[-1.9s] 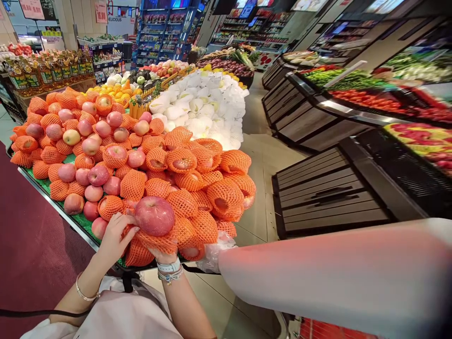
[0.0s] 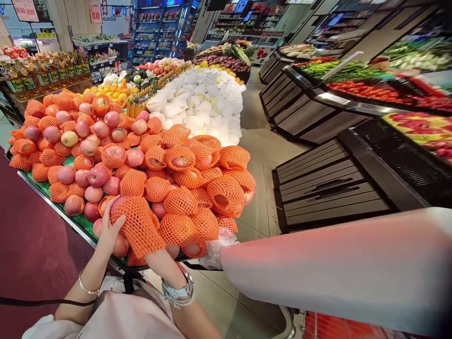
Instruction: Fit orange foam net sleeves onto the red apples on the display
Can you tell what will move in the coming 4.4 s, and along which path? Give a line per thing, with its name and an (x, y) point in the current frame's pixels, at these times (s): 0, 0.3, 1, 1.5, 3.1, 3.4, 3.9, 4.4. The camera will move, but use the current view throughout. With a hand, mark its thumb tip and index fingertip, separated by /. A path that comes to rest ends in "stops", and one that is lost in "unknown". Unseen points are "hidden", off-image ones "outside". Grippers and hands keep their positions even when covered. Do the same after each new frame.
orange foam net sleeve: (139, 226) (126, 212) (133, 214) (135, 213) hidden (148, 227) (150, 217) (138, 213)
red apple: (127, 213) (116, 205) (125, 209) (130, 210) hidden (139, 224) (143, 214) (137, 212)
left hand: (123, 214)/(118, 199) (109, 203)/(104, 189) unknown

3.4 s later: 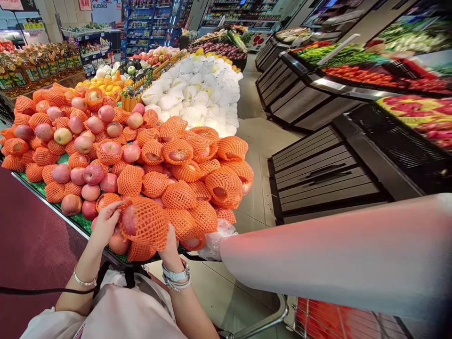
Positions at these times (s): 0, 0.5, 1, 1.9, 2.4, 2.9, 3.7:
orange foam net sleeve: (147, 223) (149, 213) (136, 210) (139, 210) (138, 209) (130, 195) (157, 158)
red apple: (138, 220) (141, 211) (136, 209) (138, 209) (138, 208) (130, 195) (157, 158)
left hand: (123, 207)/(126, 202) (141, 234)/(133, 210) (124, 209)/(121, 209) (129, 205)/(123, 187) (136, 215)/(137, 184) unknown
right hand: (153, 226)/(152, 215) (157, 220)/(148, 210) (149, 213)/(146, 211) (142, 219)/(156, 199) (140, 218)/(144, 199) (134, 203)/(142, 187) (201, 269)/(191, 258)

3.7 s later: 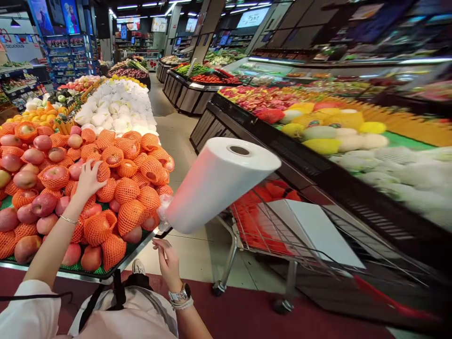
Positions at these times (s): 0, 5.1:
right hand: (160, 245)/(151, 241) (161, 115)/(152, 115)

